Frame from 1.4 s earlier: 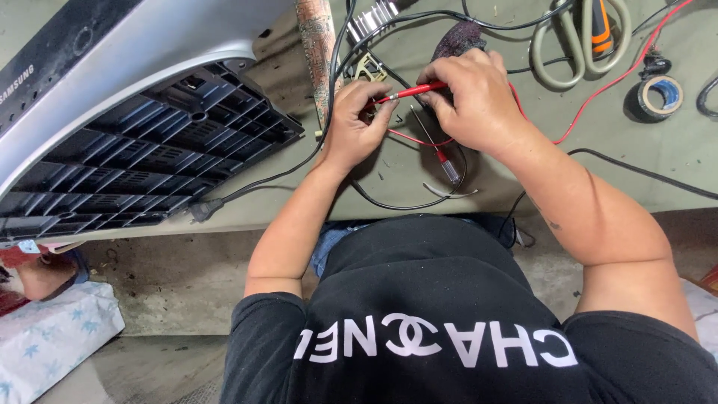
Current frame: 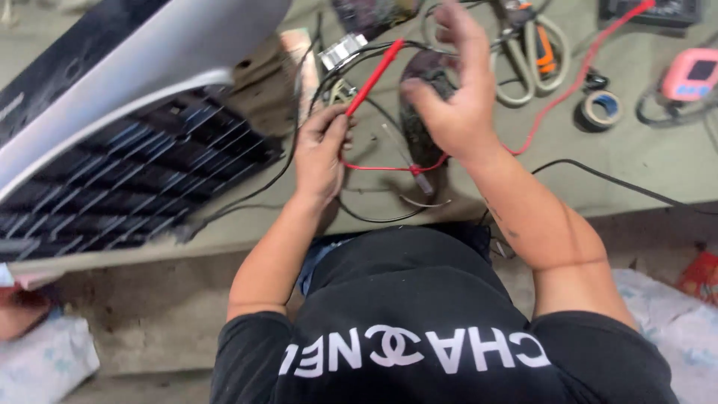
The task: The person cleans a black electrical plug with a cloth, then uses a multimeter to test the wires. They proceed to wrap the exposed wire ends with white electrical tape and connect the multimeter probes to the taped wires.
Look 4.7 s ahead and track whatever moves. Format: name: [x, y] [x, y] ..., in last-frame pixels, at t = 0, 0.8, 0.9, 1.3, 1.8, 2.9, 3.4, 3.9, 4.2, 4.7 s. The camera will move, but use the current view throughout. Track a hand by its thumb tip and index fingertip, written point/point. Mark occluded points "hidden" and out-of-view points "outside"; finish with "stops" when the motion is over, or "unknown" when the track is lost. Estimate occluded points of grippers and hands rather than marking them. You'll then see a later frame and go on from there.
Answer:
red multimeter probe: [376, 75] [435, 50] [432, 58] [412, 82] [412, 82] [412, 82] [412, 82] [412, 82] [412, 83] [451, 88]
red test lead wire: [416, 169] [413, 176] [414, 176] [387, 184] [394, 184] [428, 170] [429, 168] [429, 169] [422, 169] [415, 168]
left hand: [345, 118]/[349, 109] [352, 142]/[372, 137] [355, 142]/[371, 135] [367, 138]/[365, 140] [379, 145]/[383, 143] [356, 133]/[355, 129] [332, 116]/[342, 117] [364, 120]/[356, 117] [365, 124]/[375, 122] [376, 141]/[379, 128]
right hand: [402, 83]/[434, 18] [428, 85]/[433, 67] [423, 88]/[432, 74] [379, 149]/[377, 143] [401, 134]/[397, 133] [522, 119]/[531, 121] [608, 109]/[619, 92] [582, 111]/[577, 113] [416, 89]/[423, 81] [453, 74]/[452, 69]

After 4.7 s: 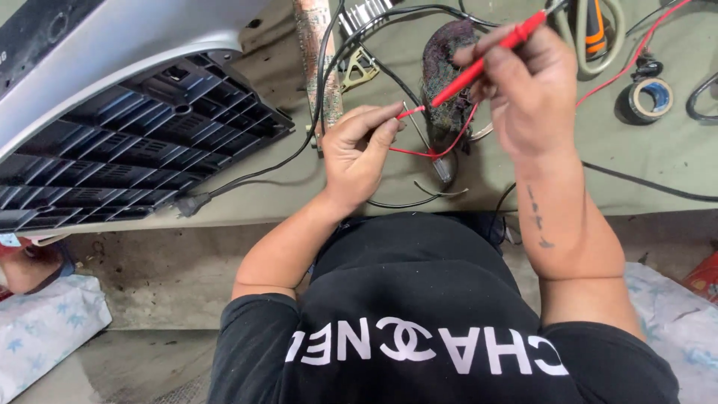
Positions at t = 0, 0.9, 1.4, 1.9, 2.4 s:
red multimeter probe: [485, 64] [488, 96] [478, 108] stops
left hand: [394, 122]/[398, 107] [395, 128]/[397, 120] [396, 125]/[396, 125] [399, 132]/[411, 114] [416, 140]/[396, 91]
right hand: [490, 48]/[488, 42] [486, 95]/[489, 82] [472, 110]/[477, 95] [476, 103]/[483, 85] [482, 102]/[500, 86]

